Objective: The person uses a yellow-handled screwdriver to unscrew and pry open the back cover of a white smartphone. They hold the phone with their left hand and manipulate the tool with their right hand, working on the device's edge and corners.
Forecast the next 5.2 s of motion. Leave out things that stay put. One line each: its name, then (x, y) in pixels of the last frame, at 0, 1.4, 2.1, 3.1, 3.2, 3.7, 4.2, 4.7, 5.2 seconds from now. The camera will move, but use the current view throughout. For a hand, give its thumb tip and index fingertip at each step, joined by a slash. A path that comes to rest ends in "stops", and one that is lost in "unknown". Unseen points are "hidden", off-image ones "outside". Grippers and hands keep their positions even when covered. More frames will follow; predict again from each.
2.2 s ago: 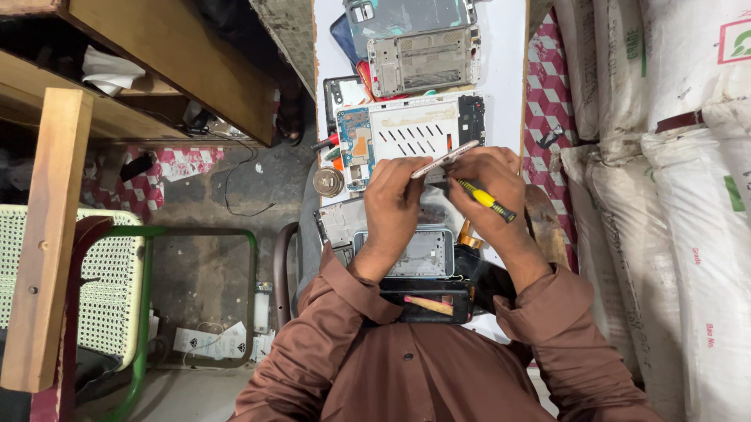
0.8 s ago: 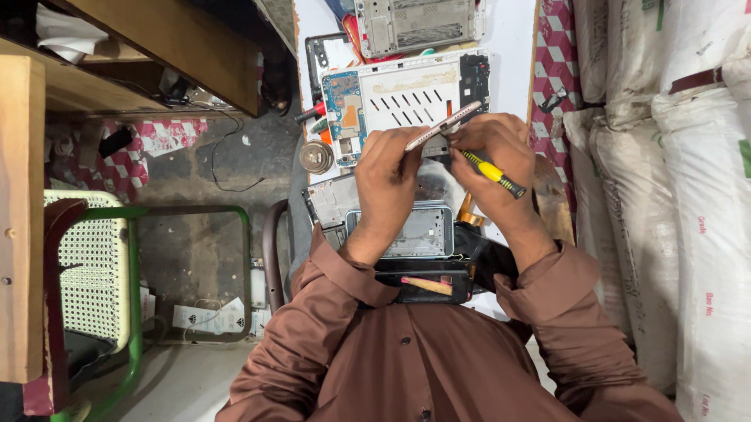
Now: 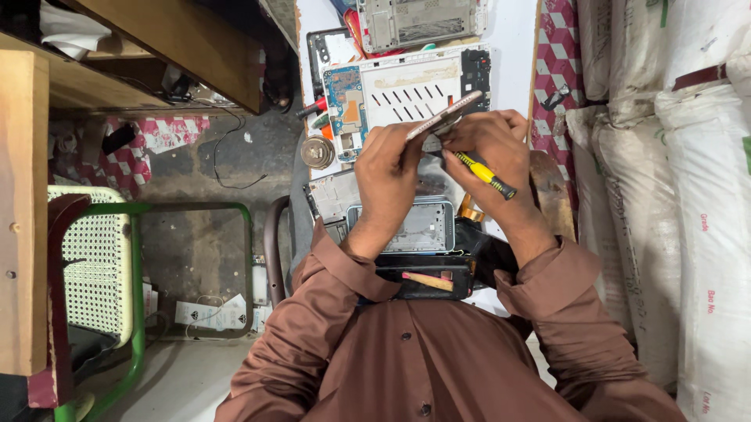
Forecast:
white smartphone: (444, 117) (439, 115) (449, 135) (447, 122) (447, 120) (446, 121) (444, 120) stops

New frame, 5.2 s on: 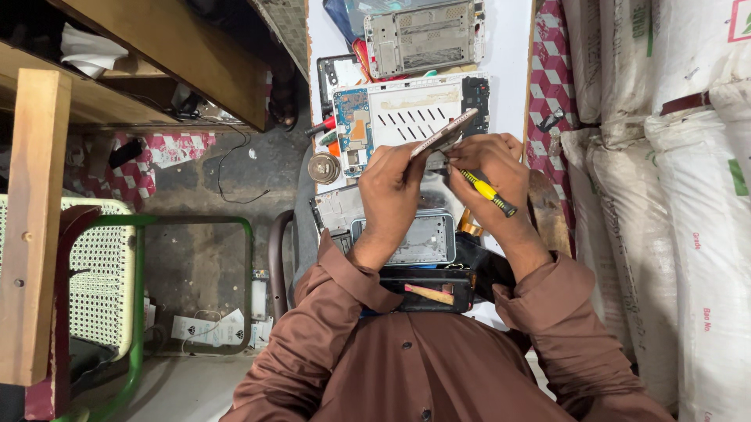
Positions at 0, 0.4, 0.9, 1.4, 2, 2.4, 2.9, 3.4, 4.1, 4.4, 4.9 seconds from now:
white smartphone: (445, 135) (441, 135) (439, 132) (442, 128) (445, 127) (440, 131) (431, 134) (432, 134) (431, 137) (423, 136) (430, 139)
yellow-handled screwdriver: (485, 190) (487, 188) (489, 186) (475, 192) (480, 189) (477, 194) (481, 185) (471, 196) (478, 194) (482, 192) (470, 197)
left hand: (426, 155)/(423, 144) (424, 154)/(420, 147) (424, 152)/(418, 149) (426, 152)/(415, 156) (427, 151)/(419, 150) (424, 157)/(414, 161) (419, 154)/(410, 160) (424, 156)/(414, 159) (424, 157)/(411, 163) (421, 156)/(413, 156) (423, 160)/(408, 165)
right hand: (449, 170)/(457, 166) (450, 171)/(458, 165) (448, 170)/(456, 165) (443, 172)/(448, 167) (447, 170)/(454, 164) (445, 175)/(453, 169) (446, 174)/(451, 166) (441, 182)/(445, 174) (445, 178)/(450, 168) (447, 176)/(453, 167) (440, 187)/(444, 173)

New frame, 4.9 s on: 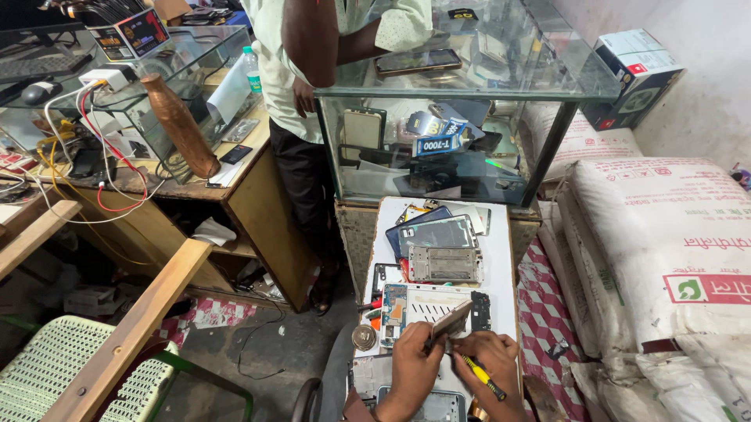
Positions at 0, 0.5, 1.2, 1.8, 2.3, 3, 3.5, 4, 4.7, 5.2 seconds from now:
white smartphone: (449, 322) (447, 323) (443, 315) (443, 315) (442, 313) (437, 305) (443, 313) (453, 323) (447, 329) (451, 321)
left hand: (444, 338)/(432, 339) (444, 337)/(435, 336) (444, 334)/(436, 330) (444, 334)/(436, 328) (443, 334)/(435, 327) (440, 332)/(426, 334) (439, 333)/(435, 325) (438, 332)/(438, 326) (435, 341)/(428, 345) (443, 333)/(437, 331)
right hand: (456, 361)/(459, 349) (458, 356)/(461, 344) (461, 355)/(461, 344) (463, 351)/(464, 343) (462, 347)/(464, 341) (459, 344)/(462, 340) (463, 353)/(466, 342) (458, 350)/(460, 338) (463, 359)/(466, 347) (461, 349)/(465, 343)

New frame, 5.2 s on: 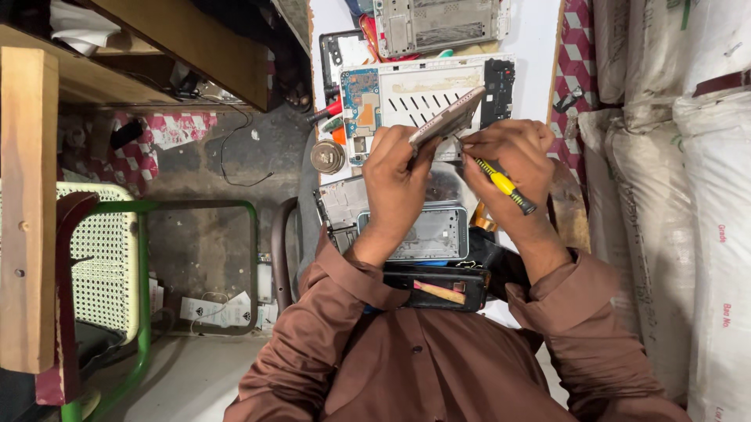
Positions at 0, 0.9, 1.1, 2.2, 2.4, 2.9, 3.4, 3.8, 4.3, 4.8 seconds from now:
white smartphone: (448, 118) (455, 112) (450, 109) (452, 112) (458, 109) (464, 110) (460, 110) (460, 114) (456, 113) (462, 112)
right hand: (463, 158)/(469, 151) (447, 166)/(455, 162) (457, 161)/(466, 157) (464, 159)/(473, 155) (456, 160)/(467, 162) (462, 159)/(471, 156) (459, 158)/(469, 154) (458, 160)/(464, 156) (463, 162)/(470, 156) (465, 159)/(470, 154)

